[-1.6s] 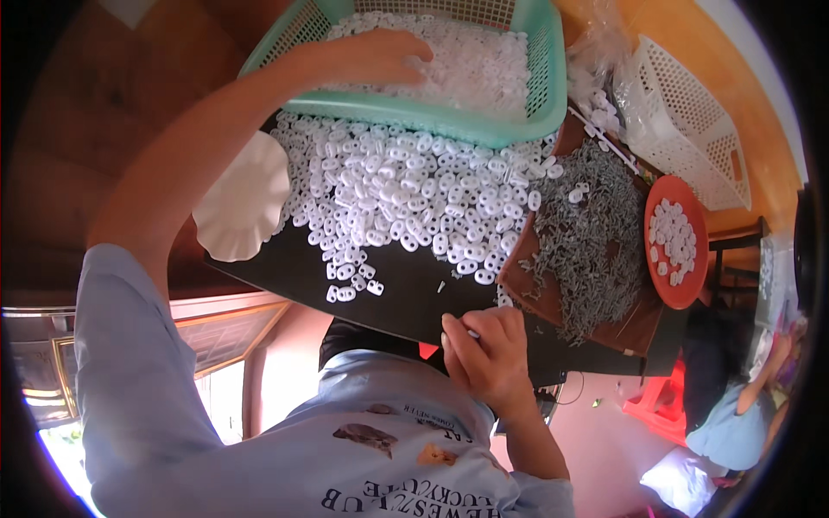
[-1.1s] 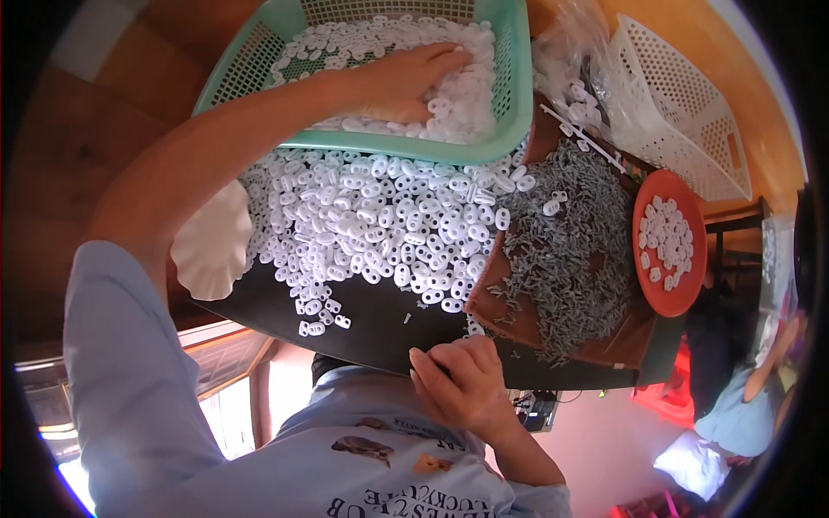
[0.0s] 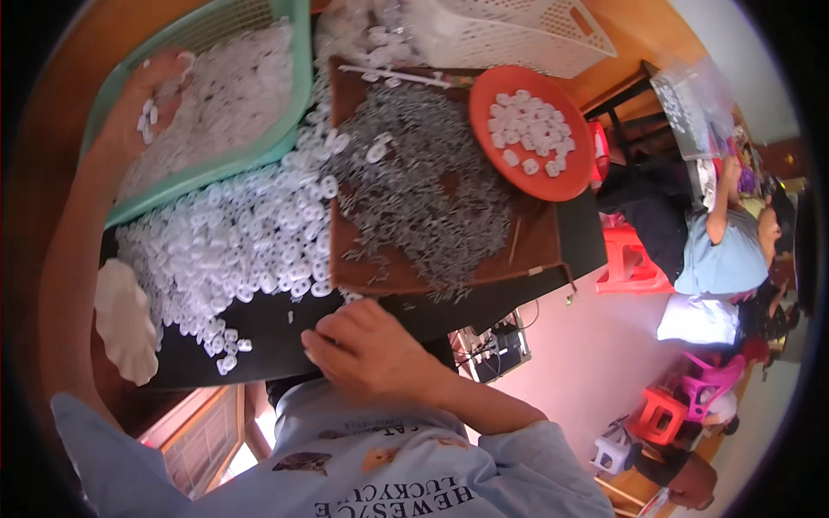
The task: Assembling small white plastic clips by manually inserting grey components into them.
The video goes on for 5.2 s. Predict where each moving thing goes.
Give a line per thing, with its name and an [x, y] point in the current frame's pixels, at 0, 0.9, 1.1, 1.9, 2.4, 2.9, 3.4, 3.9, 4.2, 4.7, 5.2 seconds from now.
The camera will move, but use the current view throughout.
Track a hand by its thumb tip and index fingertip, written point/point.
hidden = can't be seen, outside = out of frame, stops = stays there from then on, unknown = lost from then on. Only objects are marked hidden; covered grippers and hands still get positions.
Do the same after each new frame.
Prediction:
handful of white plastic clip parts: [155, 106] [267, 217] [268, 201] hidden hidden hidden hidden hidden hidden hidden hidden
handful of white plastic clip parts: hidden hidden hidden [240, 107] [260, 86] [172, 101] [207, 182] hidden hidden hidden hidden
left hand: [185, 56]/[187, 66] [269, 222]/[268, 199] [259, 224]/[263, 190] [234, 129]/[244, 72] [257, 108]/[270, 60] [200, 52]/[202, 47] [224, 205]/[229, 165] [263, 205]/[263, 174] [220, 214]/[234, 168] [175, 252]/[210, 201] [230, 405]/[264, 330]
right hand: [326, 356]/[310, 339] [336, 342]/[315, 333] stops

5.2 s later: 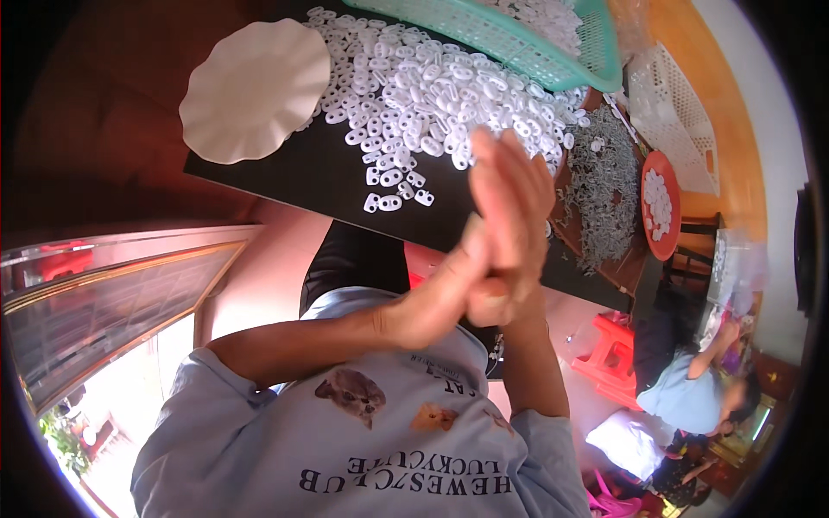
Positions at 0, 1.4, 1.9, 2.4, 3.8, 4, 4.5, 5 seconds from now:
white plastic clip plunger: [424, 197] [424, 197] [424, 197] [413, 199] [514, 294] [513, 293] [528, 274] [524, 256]
right hand: [492, 248]/[483, 149] [267, 130]/[272, 136] [271, 129]/[289, 132] [427, 244]/[433, 203] [515, 281]/[522, 276] [515, 297]/[526, 293] [615, 210]/[616, 205] [619, 188]/[624, 188]

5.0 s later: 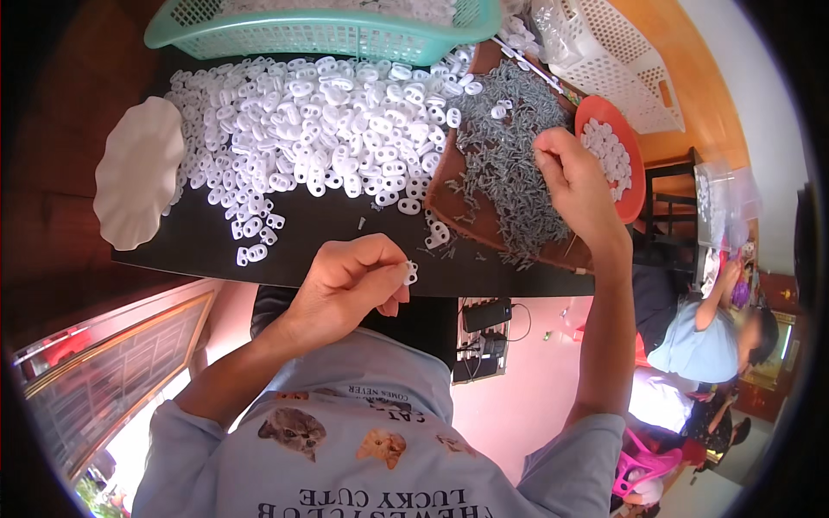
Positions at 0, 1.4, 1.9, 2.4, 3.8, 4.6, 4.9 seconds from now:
white plastic clip plunger: [409, 272] [404, 265] [403, 249] [402, 247] [399, 247] [401, 254] [403, 254]
small grey metal spring: hidden [543, 156] [484, 212] [400, 239] [403, 232] [407, 245] [408, 249]
left hand: [399, 270]/[403, 285] [388, 261]/[394, 276] [385, 248]/[395, 264] [381, 248]/[395, 257] [377, 247]/[392, 261] [385, 252]/[400, 261] [385, 253]/[398, 268]
right hand: [539, 152]/[546, 151] [547, 159]/[545, 160] [492, 209]/[492, 213] [406, 235]/[411, 236] [407, 222]/[413, 233] [406, 236]/[417, 253] [418, 245]/[420, 251]

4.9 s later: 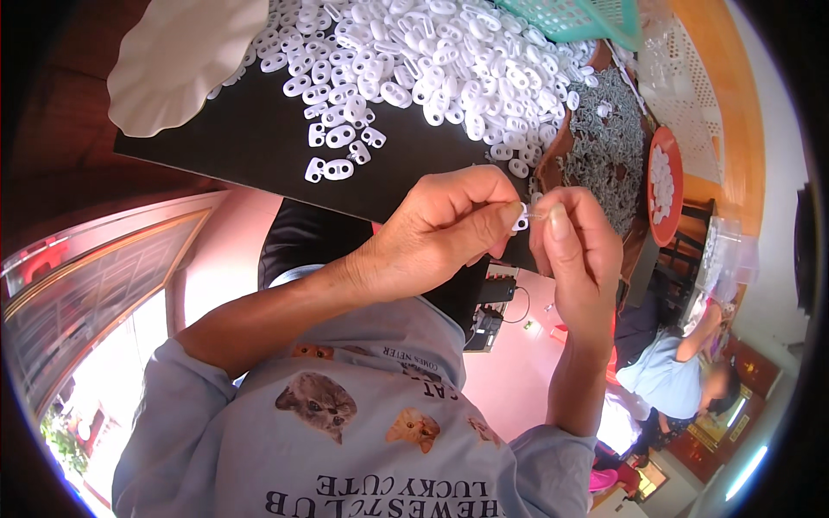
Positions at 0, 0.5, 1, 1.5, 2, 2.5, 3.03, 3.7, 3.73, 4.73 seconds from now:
white plastic clip plunger: [521, 218] [520, 221] [518, 225] [497, 201] [494, 193] [491, 197] [489, 197] [488, 197] [490, 196] [497, 236]
small grey metal spring: [534, 215] [531, 219] [528, 224] [511, 199] [508, 189] [505, 192] [500, 190] hidden hidden hidden
white oval two-hole clip shell: hidden hidden hidden [512, 137] [534, 166] [524, 183] [518, 180] [503, 187] [504, 186] [507, 229]
left hand: [515, 212]/[514, 230] [514, 217]/[512, 232] [513, 226]/[515, 241] [489, 198]/[487, 215] [482, 189]/[489, 201] [477, 193]/[487, 208] [476, 194]/[485, 205] [477, 193]/[487, 206] [477, 192]/[486, 206] [497, 215]/[493, 233]
right hand: [547, 214]/[538, 219] [531, 207]/[531, 213] [541, 213]/[536, 218] [525, 149]/[535, 142] [544, 149]/[537, 174] [533, 171]/[535, 185] [533, 170]/[526, 179] [511, 179]/[517, 184] [505, 181]/[514, 180] [495, 243]/[515, 207]

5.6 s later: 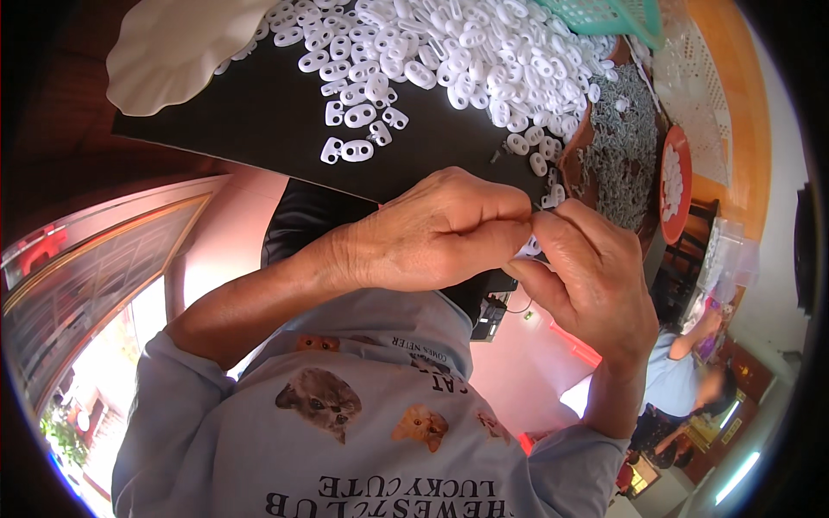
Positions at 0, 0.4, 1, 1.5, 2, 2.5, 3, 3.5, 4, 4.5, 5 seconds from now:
white oval two-hole clip shell: [530, 245] [530, 237] [531, 235] [527, 246] [523, 234] [526, 244] [528, 238] [526, 233] [533, 236] [529, 232] [521, 228]
left hand: [515, 232]/[487, 247] [518, 229]/[489, 244] [527, 223]/[505, 249] [515, 237]/[489, 252] [504, 215]/[493, 245] [504, 229]/[510, 238] [506, 226]/[492, 248] [500, 223]/[485, 244] [526, 216]/[509, 241] [528, 216]/[514, 243] [518, 215]/[498, 241]
right hand: [512, 262]/[545, 247] [511, 257]/[535, 214] [481, 254]/[530, 206] [469, 252]/[532, 243] [463, 253]/[527, 232] [486, 258]/[529, 230] [492, 250]/[513, 216] [492, 238]/[507, 212] [488, 253]/[535, 227] [521, 238]/[539, 225] [504, 232]/[527, 221]

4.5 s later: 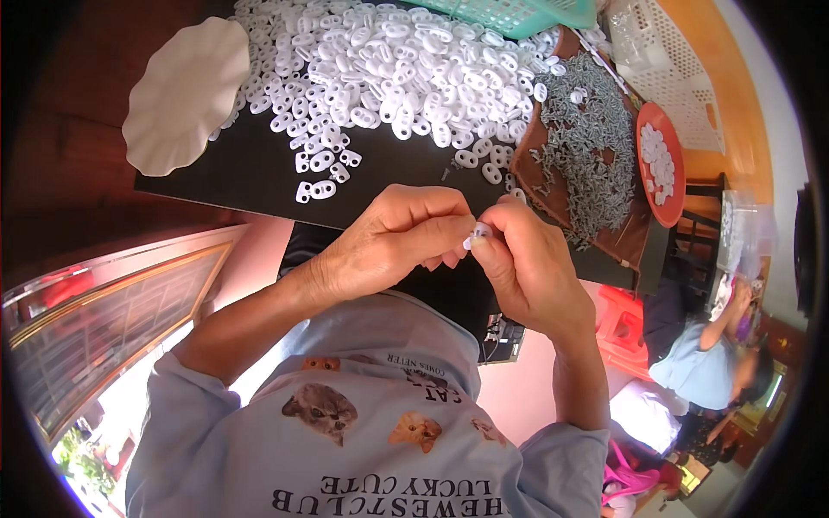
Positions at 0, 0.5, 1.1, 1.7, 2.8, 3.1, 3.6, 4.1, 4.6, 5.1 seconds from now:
white oval two-hole clip shell: [478, 234] [469, 232] [470, 226] [467, 247] [460, 249] [460, 251] [455, 272] [457, 268] [460, 260] [462, 256]
left hand: [469, 219]/[466, 247] [457, 219]/[451, 248] [454, 219]/[454, 251] [474, 226]/[451, 248] [472, 226]/[451, 256] [475, 229]/[442, 258] [481, 243]/[441, 278] [487, 232]/[459, 275] [464, 218]/[441, 260] [468, 228]/[450, 257]
right hand: [472, 241]/[490, 227] [456, 239]/[475, 225] [489, 234]/[493, 230] [481, 240]/[486, 241] [450, 256]/[463, 266] [448, 257]/[466, 260] [440, 284]/[465, 260] [446, 265]/[462, 246] [449, 264]/[473, 254] [462, 264]/[477, 251]

